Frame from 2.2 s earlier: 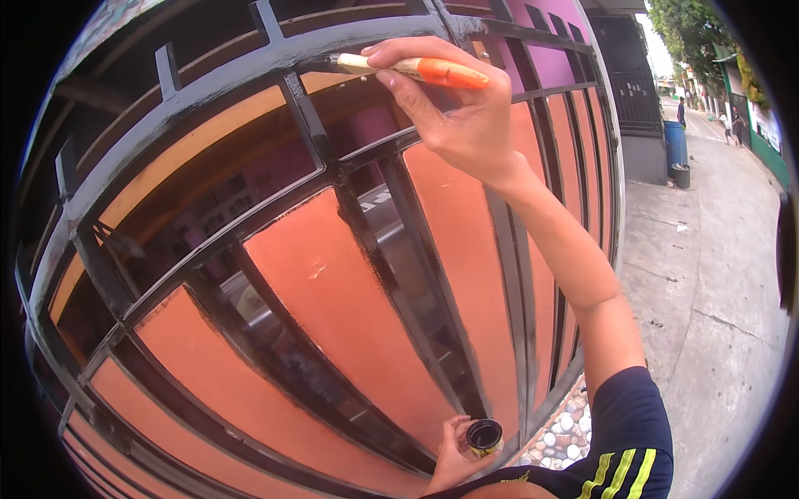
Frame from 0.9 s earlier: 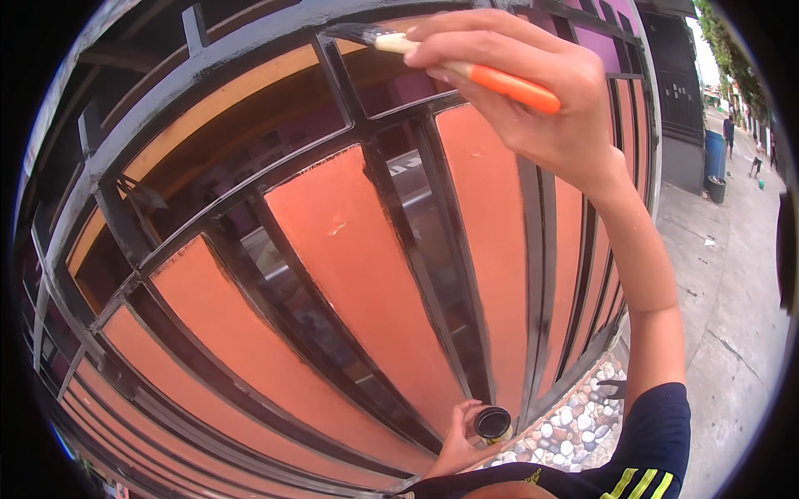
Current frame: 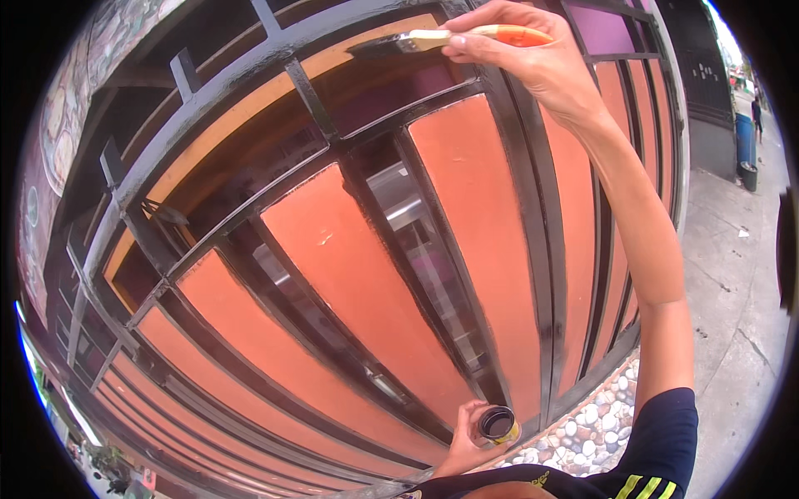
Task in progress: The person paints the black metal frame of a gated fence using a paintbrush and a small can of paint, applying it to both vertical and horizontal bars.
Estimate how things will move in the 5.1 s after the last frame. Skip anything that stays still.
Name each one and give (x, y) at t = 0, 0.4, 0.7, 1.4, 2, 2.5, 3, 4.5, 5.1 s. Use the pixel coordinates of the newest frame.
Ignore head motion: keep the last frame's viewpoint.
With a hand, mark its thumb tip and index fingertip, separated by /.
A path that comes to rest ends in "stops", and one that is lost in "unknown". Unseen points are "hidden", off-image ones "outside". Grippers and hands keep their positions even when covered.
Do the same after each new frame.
orange-handled paintbrush: (447, 39) (404, 38) (378, 24) (395, 16) (372, 22) (404, 28) (400, 48) (418, 59) (429, 63)
left hand: (512, 444)/(485, 405) (506, 437)/(471, 403) (506, 433)/(472, 400) (506, 434)/(470, 401) (511, 433)/(476, 398) (510, 432)/(476, 397) (510, 432)/(475, 398) (516, 432)/(483, 396) (521, 428)/(488, 394)
right hand: (466, 35)/(456, 28) (420, 22)/(411, 34) (388, 10)/(382, 27) outside/(407, 5) (382, 7)/(380, 19) (418, 3)/(413, 18) (407, 23)/(409, 43) (425, 51)/(416, 67) (422, 57)/(416, 68)

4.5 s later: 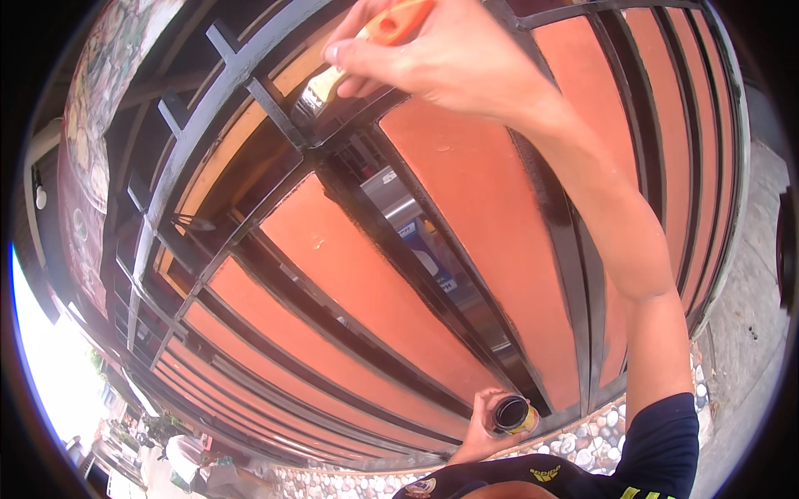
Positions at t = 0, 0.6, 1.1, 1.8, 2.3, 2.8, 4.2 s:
orange-handled paintbrush: (350, 60) (376, 55) (355, 36) (358, 42) (261, 89) (264, 69) (332, 54)
small yellow can of black paint: (514, 415) (522, 414) (546, 408) (550, 415) (552, 419) (545, 417) (559, 414)
left hand: (527, 433)/(503, 391) (534, 430)/(509, 389) (554, 428)/(540, 380) (554, 437)/(548, 386) (554, 441)/(554, 386) (546, 439)/(545, 386) (558, 436)/(564, 381)
right hand: (349, 51)/(355, 68) (361, 52)/(365, 64) (330, 33)/(348, 43) (317, 17)/(372, 24) (210, 87)/(271, 82) (207, 80)/(277, 69) (269, 36)/(331, 38)

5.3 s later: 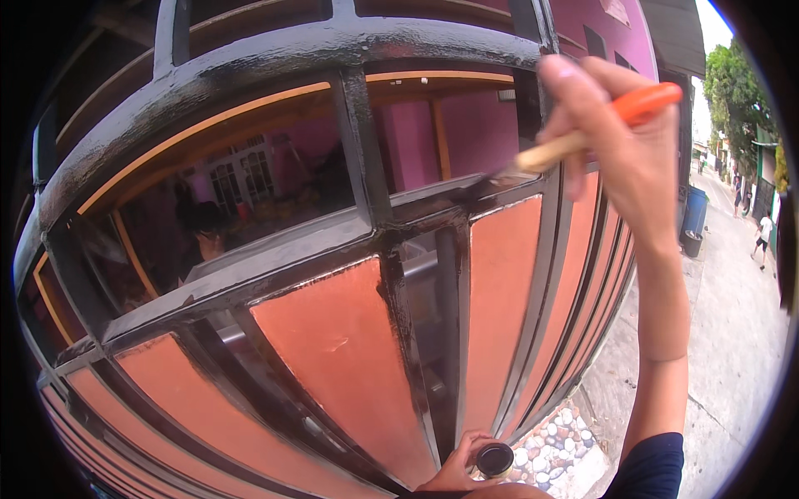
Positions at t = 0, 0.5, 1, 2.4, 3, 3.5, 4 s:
orange-handled paintbrush: (569, 142) (625, 146) (605, 147) (592, 154) (582, 126) (578, 126) (571, 121)
right hand: (544, 65)/(560, 126) (637, 62)/(625, 116) (627, 81)/(610, 126) (598, 85)/(593, 136) (579, 70)/(581, 120) (573, 69)/(576, 118) (562, 59)/(563, 100)

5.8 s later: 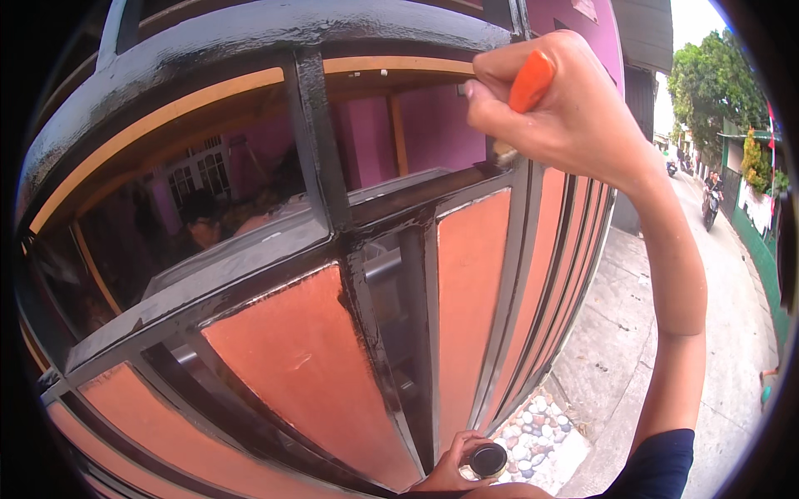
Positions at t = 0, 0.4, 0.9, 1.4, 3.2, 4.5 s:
orange-handled paintbrush: (518, 106) (494, 124) (534, 92) (498, 144) (563, 62) (525, 73)
small yellow can of black paint: (487, 460) (487, 462) (482, 467) (480, 468) (471, 481) (465, 489)
left hand: (496, 476)/(483, 435) (495, 479)/(484, 436) (488, 488)/(480, 442) (487, 484)/(478, 443) outside/(470, 457) outside/(461, 466)
right hand: (486, 80)/(534, 103) (461, 125)/(493, 107) (480, 92)/(520, 89) (466, 139)/(498, 130) (518, 27)/(538, 37) (495, 59)/(512, 49)

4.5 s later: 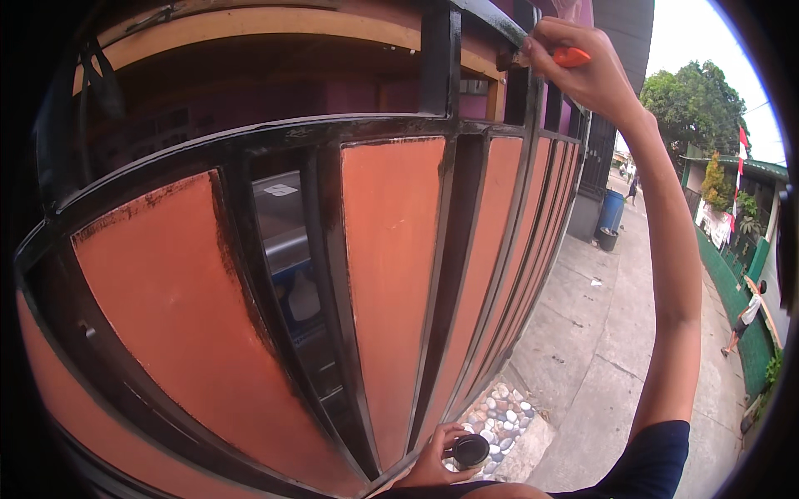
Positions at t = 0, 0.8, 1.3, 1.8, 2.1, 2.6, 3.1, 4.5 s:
orange-handled paintbrush: (549, 57) (702, 169) outside (530, 481) outside outside outside (559, 403)
small yellow can of black paint: (469, 452) (449, 471) (411, 483) outside outside outside outside (543, 372)
left hand: (478, 471)/(461, 428) (460, 488)/(438, 446) (425, 498)/(401, 459) outside/(469, 489) outside/(496, 498) outside outside (551, 380)/(532, 358)
right hand: (533, 44)/(541, 41) (709, 164)/(698, 159) outside (537, 473)/(535, 474) outside outside outside (562, 391)/(556, 396)

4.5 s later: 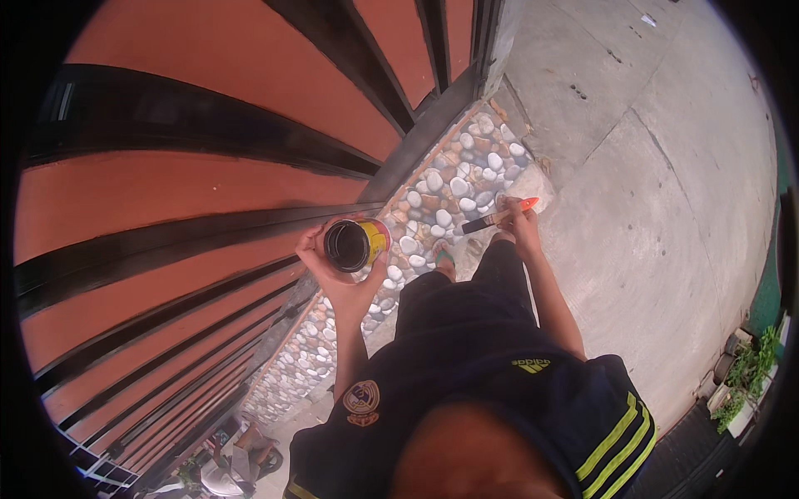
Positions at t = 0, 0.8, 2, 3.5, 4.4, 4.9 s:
orange-handled paintbrush: (501, 216) (528, 130) (509, 121) (531, 88) (476, 131) (444, 115)
small yellow can of black paint: (356, 243) (420, 162) (467, 151) (446, 134) (428, 203) (465, 210)
left hand: (384, 251)/(322, 221) (445, 164)/(387, 154) (493, 156)/(443, 134) (468, 139)/(408, 121) (445, 200)/(413, 195) (473, 210)/(450, 204)
right hand: (512, 197)/(502, 200) (528, 129)/(527, 125) (501, 138)/(498, 104) (551, 74)/(537, 76) (486, 124)/(482, 127) (441, 120)/(442, 115)

